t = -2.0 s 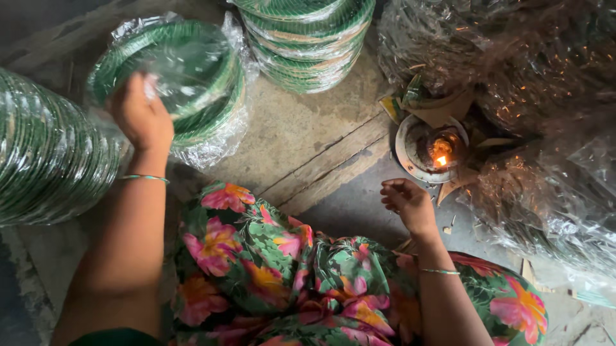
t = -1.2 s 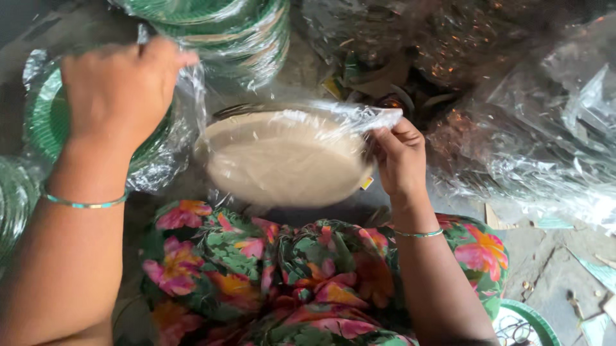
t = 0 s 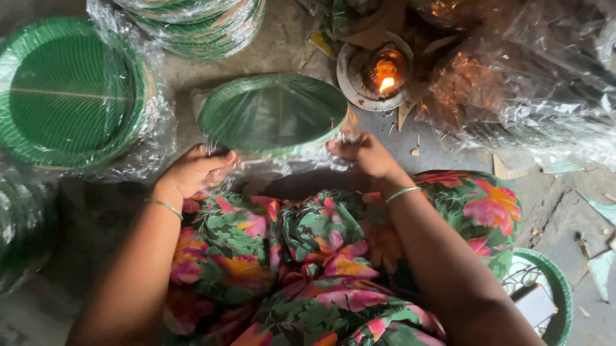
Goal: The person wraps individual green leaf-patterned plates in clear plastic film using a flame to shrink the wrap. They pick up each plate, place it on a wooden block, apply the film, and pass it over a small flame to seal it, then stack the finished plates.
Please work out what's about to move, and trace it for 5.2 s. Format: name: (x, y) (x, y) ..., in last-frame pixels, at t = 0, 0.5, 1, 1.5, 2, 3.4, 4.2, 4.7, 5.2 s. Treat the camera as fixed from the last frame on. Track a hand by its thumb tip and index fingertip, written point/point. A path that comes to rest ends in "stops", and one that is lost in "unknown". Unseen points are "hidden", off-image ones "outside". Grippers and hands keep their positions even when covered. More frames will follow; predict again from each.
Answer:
plastic-wrapped pack of green leaf-patterned plates: (273, 117) (321, 222) (286, 109) (313, 135) (314, 139) (310, 129) (281, 132) (262, 107) (260, 107)
left hand: (232, 156)/(239, 165) (84, 174)/(79, 164) (208, 62)/(209, 58) (291, 69)/(290, 67) (286, 73)/(284, 73) (267, 132)/(251, 118) (246, 133)/(215, 95) (225, 152)/(206, 122) (226, 164)/(230, 171)
right hand: (331, 147)/(333, 150) (491, 131)/(494, 88) (370, 109)/(363, 120) (368, 102)/(367, 99) (375, 100)/(384, 98) (381, 96)/(380, 99) (339, 126)/(348, 116) (325, 136)/(325, 132) (320, 141)/(330, 122)

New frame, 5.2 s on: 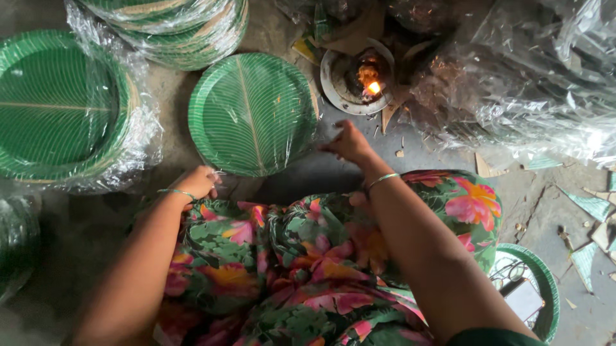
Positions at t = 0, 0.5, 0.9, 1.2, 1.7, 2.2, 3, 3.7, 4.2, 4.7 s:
plastic-wrapped pack of green leaf-patterned plates: (253, 114) (258, 128) (302, 59) (274, 85) (305, 146) (299, 142) (308, 154) (293, 137) (176, 9) outside
left hand: (220, 173)/(224, 181) (191, 170)/(185, 168) (198, 55)/(200, 55) (179, 85)/(184, 85) (255, 89)/(251, 94) (240, 88)/(237, 92) (274, 83)/(269, 86) (252, 119)/(239, 114) (185, 68)/(173, 60) (156, 10)/outside
right hand: (314, 146)/(323, 127) (337, 164)/(338, 158) (359, 84)/(357, 87) (368, 112)/(363, 123) (364, 108)/(364, 106) (363, 105)/(372, 101) (347, 99)/(349, 101) (359, 109)/(360, 111) (379, 90)/(383, 70) (342, 124)/(337, 116)

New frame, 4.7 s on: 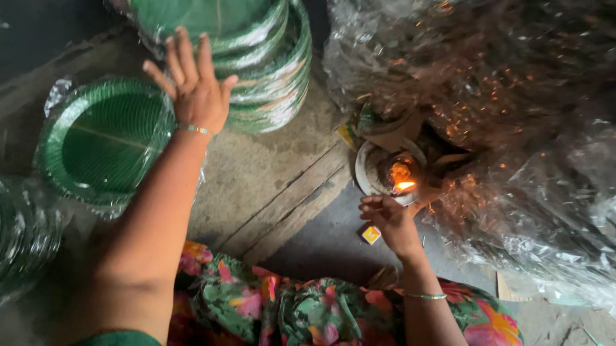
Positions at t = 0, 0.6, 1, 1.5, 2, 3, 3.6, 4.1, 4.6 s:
plastic-wrapped pack of green leaf-patterned plates: (210, 12) (223, 44) (223, 44) hidden hidden hidden hidden hidden hidden
plastic-wrapped pack of green leaf-patterned plates: (109, 140) (109, 140) (116, 131) (231, 215) (288, 172) (292, 185) (368, 180) (314, 221) (331, 228)
left hand: (232, 84)/(200, 46) (172, 195)/(133, 170) (150, 150)/(144, 145) (66, 158)/(86, 144) (184, 140)/(202, 142) (245, 211)/(247, 215) (266, 122)/(268, 115) (281, 150)/(279, 149) (325, 164)/(321, 163)
right hand: (368, 212)/(365, 202) (354, 217)/(352, 209) (367, 225)/(364, 218) (328, 229)/(331, 192) (396, 200)/(397, 202) (351, 214)/(347, 217) (399, 157)/(390, 149) (376, 197)/(390, 194) (394, 200)/(398, 196)

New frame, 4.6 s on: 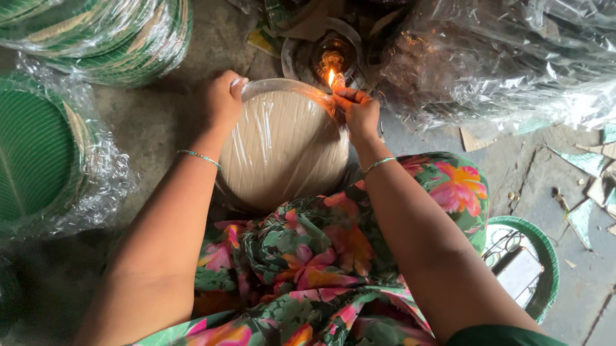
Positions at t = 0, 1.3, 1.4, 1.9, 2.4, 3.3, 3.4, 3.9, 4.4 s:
plastic-wrapped pack of green leaf-patterned plates: (281, 147) (257, 165) (279, 152) (261, 139) (238, 162) (223, 121) (223, 122) (252, 175) (259, 142)
left hand: (243, 81)/(239, 81) (146, 116)/(164, 124) (178, 126)/(190, 138) (213, 150)/(195, 141) (182, 155)/(168, 139) (191, 186)/(185, 185) (198, 187)/(194, 189) (20, 61)/(37, 70) (171, 94)/(170, 102)
right hand: (333, 91)/(336, 86) (258, 118)/(254, 107) (308, 79)/(316, 78) (328, 89)/(329, 98) (295, 137)/(302, 128) (300, 153)/(300, 147) (301, 154)/(302, 149) (347, 33)/(333, 20) (316, 89)/(321, 87)

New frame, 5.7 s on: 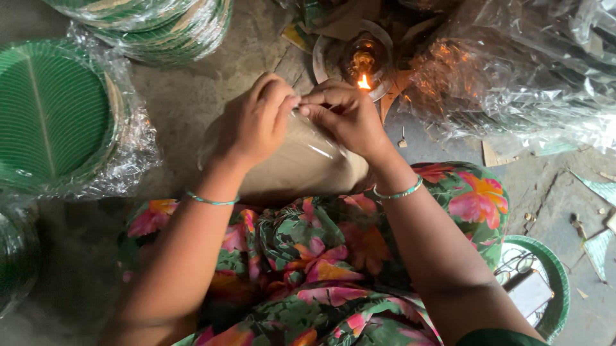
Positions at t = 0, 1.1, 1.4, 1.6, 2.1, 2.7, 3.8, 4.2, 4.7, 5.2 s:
plastic-wrapped pack of green leaf-patterned plates: (284, 159) (270, 131) (275, 141) (256, 115) outside outside outside hidden hidden hidden
plastic-wrapped pack of green leaf-patterned plates: (40, 113) (40, 113) (40, 113) (40, 113) (40, 113) (40, 113) (40, 113) (34, 113) (14, 123) (38, 202)
left hand: (290, 95)/(283, 95) (217, 106)/(209, 97) (237, 123)/(217, 102) (232, 136)/(167, 94) outside outside (115, 141)/(101, 125) (136, 127)/(60, 158) (21, 111)/outside outside
right hand: (303, 112)/(302, 104) (341, 112)/(341, 112) (319, 122)/(332, 104) (341, 110)/(346, 77) (323, 115)/(321, 111) (322, 118)/(319, 111) (327, 123)/(323, 118) (315, 130)/(312, 126) (320, 133)/(317, 129) (273, 134)/(264, 113)

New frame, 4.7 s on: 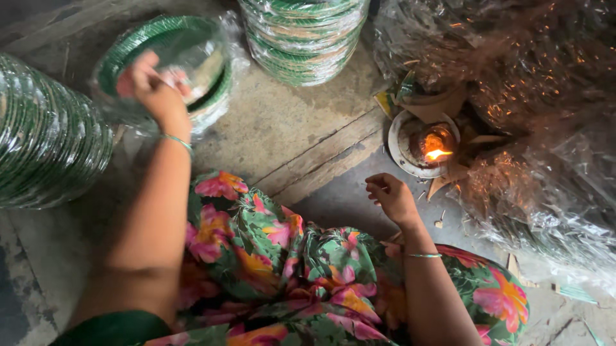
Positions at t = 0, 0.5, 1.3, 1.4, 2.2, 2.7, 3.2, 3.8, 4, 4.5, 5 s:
plastic-wrapped pack of green leaf-patterned plates: (161, 72) (249, 135) (333, 150) (333, 151) (340, 163) (422, 74) (346, 174) (355, 188) (351, 186) (350, 195) (357, 192)
left hand: (166, 66)/(150, 45) (163, 34)/(180, 17) (246, 176)/(236, 140) (281, 167)/(252, 130) (266, 163)/(266, 161) (308, 86)/(311, 82) (328, 112)/(329, 108) (359, 124)/(355, 123) (351, 119)/(350, 117) (335, 125)/(332, 127) (301, 121)/(292, 131)
right hand: (371, 187)/(368, 183) (351, 168)/(347, 149) (367, 219)/(369, 215) (364, 198)/(388, 184) (424, 209)/(423, 198) (413, 159)/(404, 160) (400, 162)/(411, 163) (420, 173)/(428, 179) (418, 173)/(427, 175) (351, 150)/(359, 140) (396, 151)/(402, 150)

